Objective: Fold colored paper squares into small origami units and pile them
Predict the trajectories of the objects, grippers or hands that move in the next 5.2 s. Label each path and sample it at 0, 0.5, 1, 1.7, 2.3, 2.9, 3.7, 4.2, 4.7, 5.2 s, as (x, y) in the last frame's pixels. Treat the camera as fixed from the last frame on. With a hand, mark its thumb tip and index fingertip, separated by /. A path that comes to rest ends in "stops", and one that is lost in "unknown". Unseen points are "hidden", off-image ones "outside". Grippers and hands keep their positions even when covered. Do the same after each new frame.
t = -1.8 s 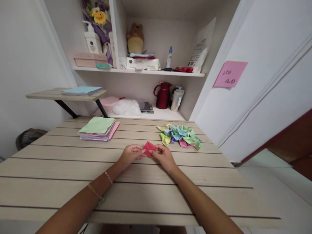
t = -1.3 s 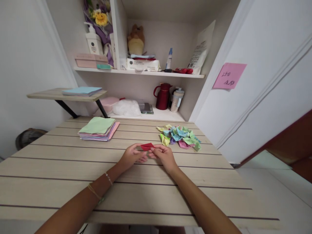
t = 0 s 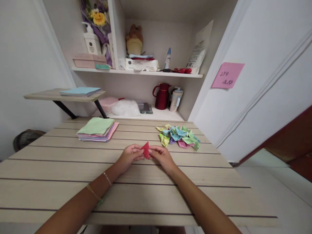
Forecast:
right hand: (150, 152)/(147, 148) (151, 154)/(148, 151) (149, 154)/(148, 152) (149, 154)/(148, 149) (150, 151)/(148, 151) (149, 154)/(148, 150) (150, 152)/(148, 152) (150, 155)/(147, 155) stops

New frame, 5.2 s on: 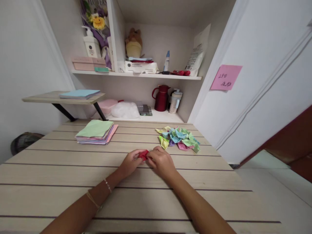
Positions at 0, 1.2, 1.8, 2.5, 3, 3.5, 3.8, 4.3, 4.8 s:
left hand: (144, 159)/(146, 151) (143, 152)/(146, 151) (145, 158)/(146, 153) (143, 153)/(147, 153) (140, 149)/(144, 150) stops
right hand: (149, 158)/(147, 160) (152, 154)/(151, 151) (149, 160)/(146, 157) (149, 158)/(146, 157) (147, 161)/(146, 153) (149, 158)/(148, 153) (151, 155)/(148, 154) (148, 164)/(145, 161) (147, 167)/(147, 164)

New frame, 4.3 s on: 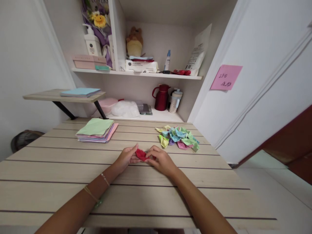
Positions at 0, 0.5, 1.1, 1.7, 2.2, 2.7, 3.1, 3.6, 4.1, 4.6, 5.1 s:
red origami paper: (141, 155) (142, 155) (142, 153) (170, 128) (179, 127) stops
light green paper square: (96, 126) (96, 126) (96, 126) (96, 126) (96, 126) (97, 127) (121, 128) (147, 148) (148, 144) (146, 147) (141, 148)
left hand: (139, 146)/(143, 151) (139, 147)/(144, 152) (139, 146)/(144, 149) (132, 141)/(132, 141) (110, 134)/(108, 130) (100, 140)/(102, 138) (117, 138)/(119, 137) (133, 152)/(137, 150) (138, 151)/(136, 151) (139, 151)/(136, 143) (134, 146)/(136, 143)
right hand: (147, 162)/(145, 159) (147, 165)/(147, 162) (149, 161)/(147, 161) (174, 137)/(172, 134) (187, 136)/(185, 131) (162, 148)/(157, 146) (153, 156)/(155, 139) (155, 155)/(151, 148) (155, 149)/(156, 149) (155, 149)/(160, 138) (149, 166)/(145, 151)

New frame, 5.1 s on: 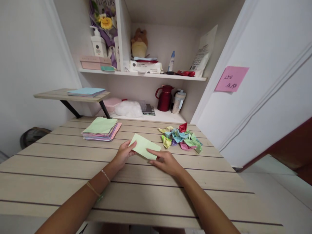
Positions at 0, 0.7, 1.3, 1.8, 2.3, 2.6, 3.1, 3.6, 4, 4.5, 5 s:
light green paper square: (145, 147) (144, 146) (146, 148) (145, 150) (147, 145) (147, 147) (148, 151) (150, 152) (150, 155) (150, 152) (151, 156)
left hand: (138, 145)/(139, 142) (146, 155)/(147, 153) (145, 153)/(144, 156) (141, 149)/(142, 146) (145, 156)/(144, 148) (145, 154)/(143, 146) (144, 151)/(142, 140) (145, 152)/(145, 148) (146, 153)/(146, 149) (145, 151)/(144, 147) (146, 153)/(144, 150)
right hand: (152, 165)/(148, 150) (155, 151)/(156, 151) (152, 155)/(151, 157) (151, 163)/(150, 144) (156, 150)/(157, 151) (155, 151)/(157, 146) (153, 154)/(151, 156) (152, 155)/(153, 157) (152, 157)/(151, 158) (153, 154)/(151, 156) (153, 158)/(151, 152)

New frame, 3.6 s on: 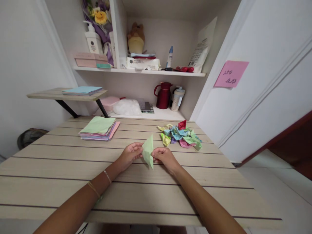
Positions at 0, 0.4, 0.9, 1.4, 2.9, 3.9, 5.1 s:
light green paper square: (148, 151) (148, 154) (148, 151) (150, 155) (147, 151) (149, 164) (147, 165)
left hand: (144, 150)/(144, 146) (145, 152)/(145, 148) (144, 150)/(143, 146) (145, 152)/(143, 149) (145, 160)/(145, 149) (146, 155)/(146, 153) (146, 165)/(145, 161)
right hand: (151, 154)/(152, 156) (150, 156)/(150, 157) (152, 152)/(150, 154) (152, 157)/(150, 151) (151, 161)/(149, 148) (150, 155)/(150, 154) (150, 157)/(149, 157)

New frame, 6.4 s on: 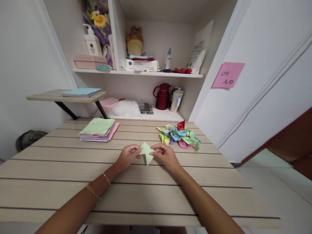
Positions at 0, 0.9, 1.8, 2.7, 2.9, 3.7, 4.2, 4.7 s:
left hand: (143, 151)/(142, 151) (144, 154)/(143, 159) (147, 161)/(147, 154) (148, 162)/(150, 159) (147, 161)/(149, 158) (148, 159)/(151, 149) (149, 159)/(151, 152) (150, 158)/(151, 154)
right hand: (152, 154)/(152, 150) (154, 154)/(151, 152) (150, 156)/(150, 153) (150, 159)/(149, 151) (150, 160)/(149, 151) (150, 155)/(150, 143) stops

